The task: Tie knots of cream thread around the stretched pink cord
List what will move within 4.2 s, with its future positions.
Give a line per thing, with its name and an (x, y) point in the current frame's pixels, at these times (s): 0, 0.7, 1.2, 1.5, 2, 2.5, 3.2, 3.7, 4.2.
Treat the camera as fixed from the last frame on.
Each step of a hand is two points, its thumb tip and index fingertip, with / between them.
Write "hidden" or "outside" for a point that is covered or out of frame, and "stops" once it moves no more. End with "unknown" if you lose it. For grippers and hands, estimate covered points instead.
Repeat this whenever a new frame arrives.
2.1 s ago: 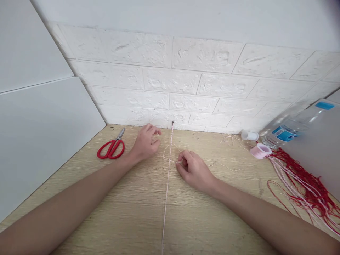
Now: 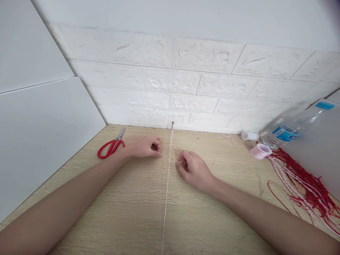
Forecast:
left hand: (163, 157)/(158, 156) (165, 150)/(162, 152) (166, 154)/(161, 155) (162, 157)/(158, 157) (164, 159)/(159, 159) (163, 157)/(158, 157) (162, 159)/(157, 158) (155, 144)/(153, 146) (156, 142)/(157, 142)

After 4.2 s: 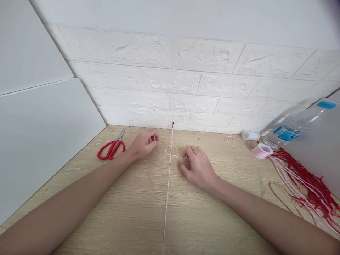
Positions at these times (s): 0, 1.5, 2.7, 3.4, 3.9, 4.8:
left hand: (156, 142)/(157, 142) (161, 148)/(160, 148) (164, 150)/(159, 150) (168, 151)/(168, 149) (168, 149)/(165, 153) (166, 147)/(164, 149)
right hand: (182, 162)/(184, 159) (182, 159)/(184, 158) (184, 157)/(183, 154) (176, 152)/(177, 152) stops

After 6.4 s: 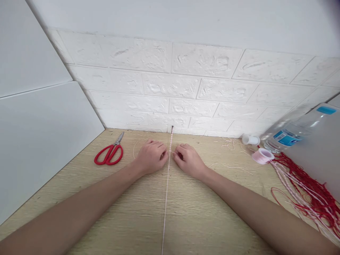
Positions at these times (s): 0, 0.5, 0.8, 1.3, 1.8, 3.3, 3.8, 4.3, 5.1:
left hand: (167, 152)/(163, 156) (166, 152)/(163, 156) (166, 152)/(162, 156) (166, 153)/(162, 156) (165, 155)/(161, 159) (178, 169)/(168, 173) (177, 170)/(169, 173) (170, 160)/(177, 153) (172, 160)/(178, 152)
right hand: (176, 154)/(180, 159) (177, 154)/(180, 159) (177, 155)/(180, 159) (178, 153)/(181, 158) (176, 155)/(177, 157) (173, 158)/(181, 166) (175, 161)/(177, 162) (180, 160)/(176, 159) (180, 158)/(176, 161)

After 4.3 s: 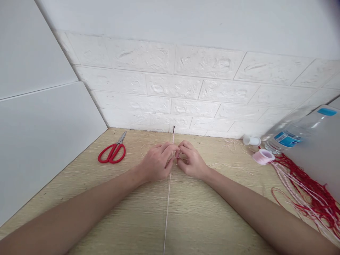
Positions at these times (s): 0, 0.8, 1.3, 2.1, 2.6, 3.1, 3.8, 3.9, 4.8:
left hand: (172, 159)/(179, 152) (173, 160)/(179, 151) (173, 156)/(165, 162) (175, 161)/(168, 164) (175, 162)/(169, 165) stops

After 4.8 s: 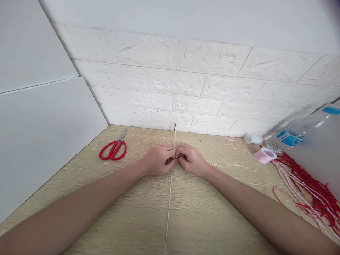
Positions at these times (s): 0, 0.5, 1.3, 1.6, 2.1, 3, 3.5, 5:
left hand: (175, 160)/(172, 162) (175, 159)/(172, 162) (173, 159)/(171, 162) (173, 159)/(171, 163) (173, 160)/(170, 163) (169, 141)/(169, 149) (172, 145)/(170, 153) (172, 155)/(172, 151)
right hand: (183, 157)/(178, 160) (183, 157)/(178, 161) (183, 157)/(178, 161) (183, 157)/(178, 161) (183, 157)/(178, 158) (185, 150)/(181, 147) (185, 150)/(182, 155) (185, 158)/(179, 154)

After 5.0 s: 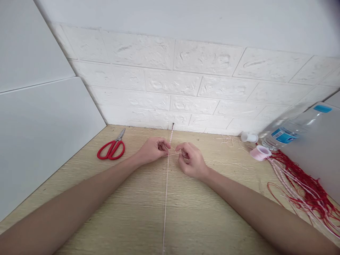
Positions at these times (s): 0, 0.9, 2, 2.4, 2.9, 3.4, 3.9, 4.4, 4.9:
cream thread: (176, 154) (182, 156) (181, 170) (180, 167) (180, 167) (180, 165) (178, 167) stops
cream thread: (235, 166) (235, 166) (235, 166) (234, 166) (233, 167) (238, 144) (187, 159) (186, 161) (183, 168)
right hand: (182, 157)/(176, 153) (189, 149)/(178, 151) (186, 159)/(175, 161) (208, 124)/(203, 121) (233, 169)/(235, 168) (234, 137)/(235, 136) (189, 158)/(184, 154) (185, 156)/(182, 153) (183, 158)/(181, 160)

